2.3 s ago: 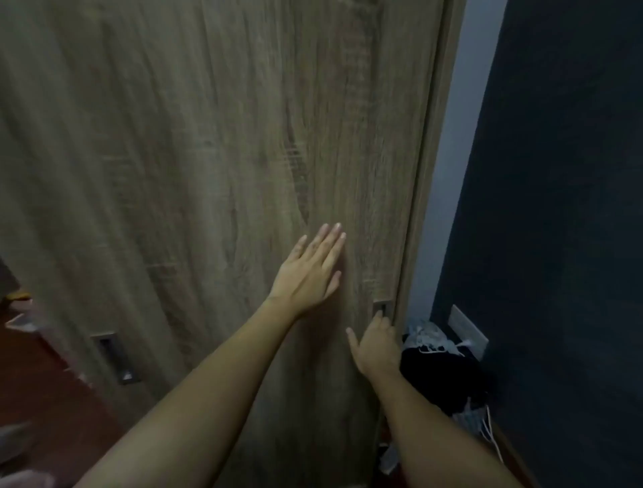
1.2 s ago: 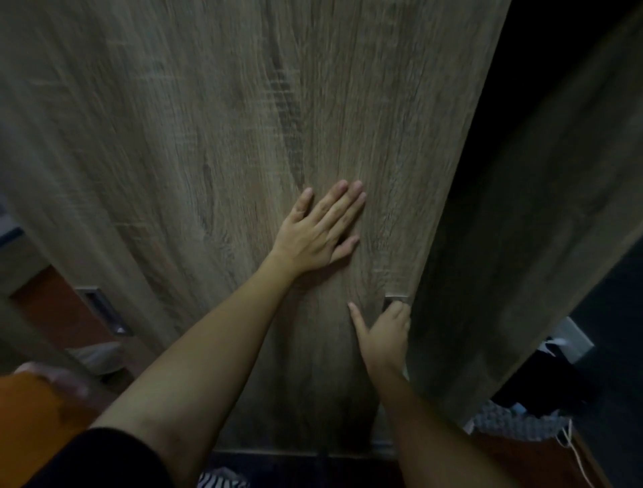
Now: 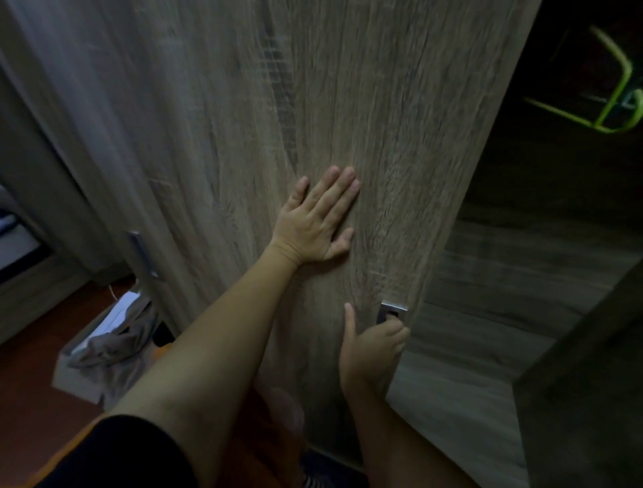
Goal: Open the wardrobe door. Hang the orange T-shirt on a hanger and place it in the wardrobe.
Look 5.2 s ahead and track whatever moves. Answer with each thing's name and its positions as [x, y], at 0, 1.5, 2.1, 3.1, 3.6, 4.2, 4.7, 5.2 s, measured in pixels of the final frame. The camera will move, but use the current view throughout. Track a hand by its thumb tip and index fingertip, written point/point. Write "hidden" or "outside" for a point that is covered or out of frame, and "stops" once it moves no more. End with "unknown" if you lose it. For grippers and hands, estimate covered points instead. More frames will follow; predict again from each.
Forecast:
orange T-shirt: [246, 443] outside hidden hidden hidden hidden hidden hidden
lime-green plastic hanger: [598, 96] [598, 96] [598, 96] [598, 96] [598, 96] [598, 96] [598, 96] [625, 24]
left hand: [353, 221]/[358, 174] [58, 403]/[12, 363] outside unknown
right hand: [344, 304]/[378, 321] [117, 334]/[101, 343] [89, 403]/[117, 379] unknown

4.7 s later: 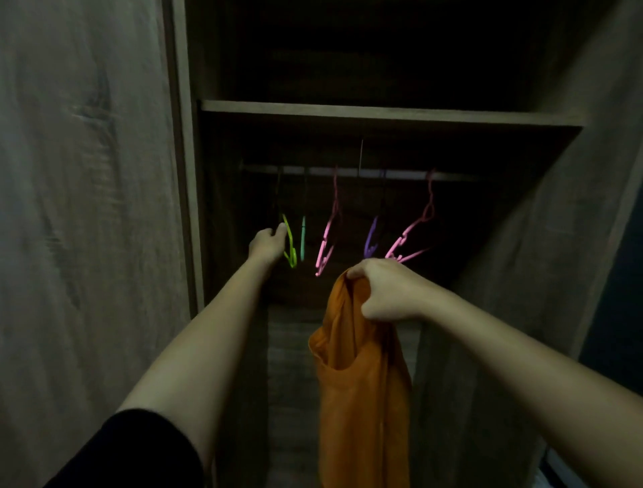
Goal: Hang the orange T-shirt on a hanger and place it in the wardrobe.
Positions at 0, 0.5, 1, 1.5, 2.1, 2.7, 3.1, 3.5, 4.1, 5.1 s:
orange T-shirt: [364, 392] [359, 382] [357, 391] [352, 465] [333, 466] [380, 435] [401, 447] [395, 435] [403, 467] [296, 478]
lime-green plastic hanger: [289, 239] [283, 217] [271, 209] [219, 350] [295, 372] [290, 326] [319, 315] [315, 332] [377, 329] [311, 314]
left hand: [283, 225]/[274, 231] [288, 219]/[281, 212] [270, 226]/[261, 213] [134, 352]/[136, 361] [210, 422]/[219, 417] [282, 414]/[276, 385] [307, 449]/[300, 399] [332, 406]/[331, 360] [253, 407]/[254, 405] [216, 337]/[214, 331]
right hand: [364, 306]/[343, 265] [380, 316]/[358, 268] [379, 316]/[357, 267] [376, 356]/[351, 315] [334, 348]/[298, 302] [304, 273]/[279, 258] [338, 258]/[312, 242] [337, 272]/[309, 254] [406, 304]/[387, 289] [446, 348]/[441, 348]

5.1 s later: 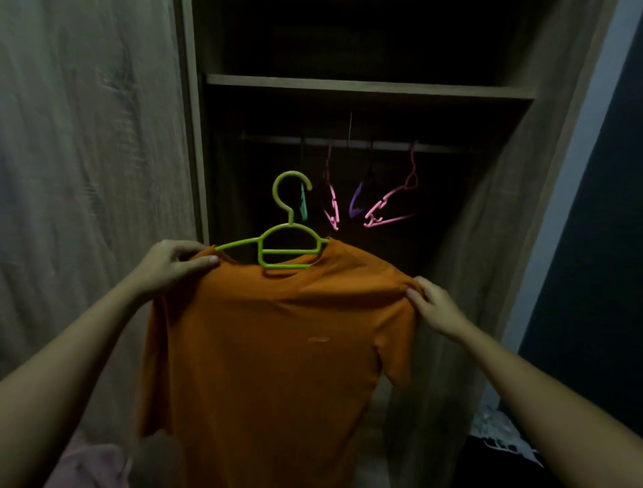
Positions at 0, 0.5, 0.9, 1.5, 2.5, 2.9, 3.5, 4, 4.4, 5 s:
orange T-shirt: [276, 367] [291, 368] [281, 384] [288, 373] [297, 361] [273, 344] [258, 341] [253, 335] [248, 340] [291, 328]
lime-green plastic hanger: [289, 247] [284, 242] [298, 261] [301, 246] [302, 236] [259, 219] [256, 217] [225, 215] [253, 221] [262, 188]
left hand: [218, 261]/[217, 260] [208, 256]/[212, 254] [228, 266]/[233, 260] [223, 260]/[229, 247] [225, 250]/[224, 258] [189, 229]/[195, 231] [189, 226]/[191, 233] [157, 230]/[159, 231] [195, 228]/[193, 225] [275, 260]/[264, 211]
right hand: [405, 288]/[401, 288] [412, 280]/[409, 266] [363, 269]/[359, 280] [378, 251]/[372, 264] [378, 241]/[369, 251] [395, 270]/[394, 267] [363, 242]/[363, 236] [370, 238]/[359, 242] [278, 226]/[268, 224] [263, 194]/[257, 203]

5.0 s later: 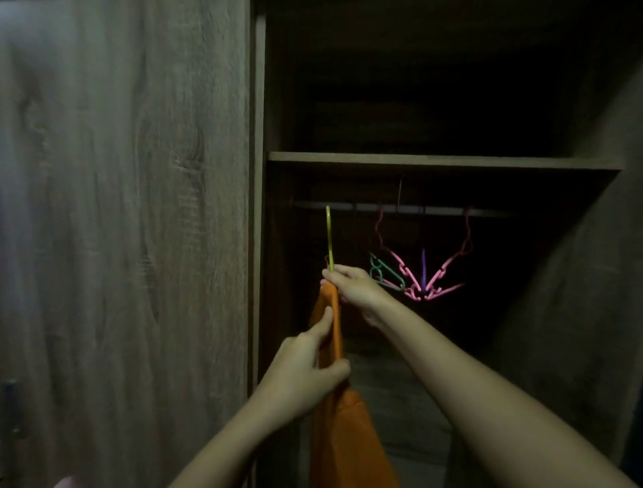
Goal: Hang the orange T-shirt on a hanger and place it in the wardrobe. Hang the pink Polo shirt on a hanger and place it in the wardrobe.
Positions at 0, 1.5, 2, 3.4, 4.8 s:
orange T-shirt: [344, 418] [301, 363] stops
lime-green plastic hanger: [331, 267] [312, 237] stops
left hand: [351, 353]/[333, 293] [286, 328]/[275, 295] outside outside [239, 388]/[246, 377]
right hand: [324, 268]/[316, 277] [302, 259]/[300, 250] [94, 438]/[96, 433] [41, 466]/[23, 455] [445, 404]/[428, 401]

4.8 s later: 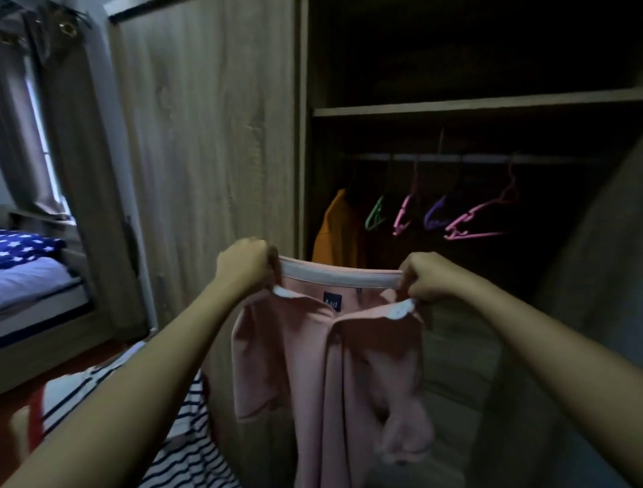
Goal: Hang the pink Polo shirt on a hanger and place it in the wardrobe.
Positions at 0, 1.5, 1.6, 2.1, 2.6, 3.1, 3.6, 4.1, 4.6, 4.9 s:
pink polo shirt: [337, 367] [400, 301] [397, 311] [383, 366] [382, 352] [391, 329] [425, 331] [391, 340] [370, 333] [373, 331]
mint-green plastic hanger: [375, 214] [376, 189] [368, 192] [298, 252] [345, 276] [363, 251] [400, 239] [423, 263] [401, 247] [388, 236]
left hand: [273, 267]/[279, 264] [372, 201]/[368, 194] [364, 203]/[357, 198] [285, 251]/[280, 262] [327, 279]/[314, 291] [339, 263]/[331, 253] [351, 313]/[354, 292] [321, 283]/[338, 270] [351, 254]/[344, 231] [328, 243]/[319, 252]
right hand: [412, 298]/[398, 293] [445, 247]/[435, 233] [445, 250]/[436, 237] [424, 303]/[418, 287] [406, 283]/[392, 262] [385, 232]/[407, 228] [424, 225]/[444, 222] [442, 259]/[457, 261] [418, 243]/[441, 257] [434, 245]/[445, 245]

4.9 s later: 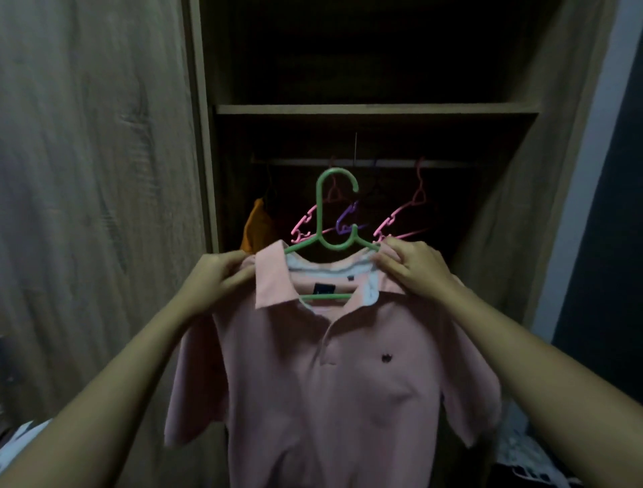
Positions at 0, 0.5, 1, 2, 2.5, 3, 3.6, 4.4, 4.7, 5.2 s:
pink polo shirt: [332, 372] [298, 358] [315, 367] [334, 369] [266, 372] [262, 336] [291, 289] [298, 300] [299, 325] [299, 325]
mint-green plastic hanger: [327, 252] [278, 230] [317, 240] [335, 241] [267, 255] [263, 235] [294, 181] [303, 186] [306, 183] hidden
left hand: [257, 268]/[246, 280] [208, 248]/[214, 250] [247, 253]/[247, 255] [222, 259]/[241, 245] [238, 308]/[243, 276] [264, 272]/[250, 264] [294, 205]/[292, 203] [307, 213]/[291, 204] [248, 225]/[243, 223] [4, 440]/outside
right hand: [378, 257]/[382, 253] [439, 269]/[430, 280] [374, 251]/[374, 248] [387, 242]/[383, 238] [311, 248]/[305, 245] [300, 230]/[319, 202] [339, 238]/[342, 206] [331, 229]/[336, 193] [284, 253]/[281, 223] [118, 380]/[112, 344]

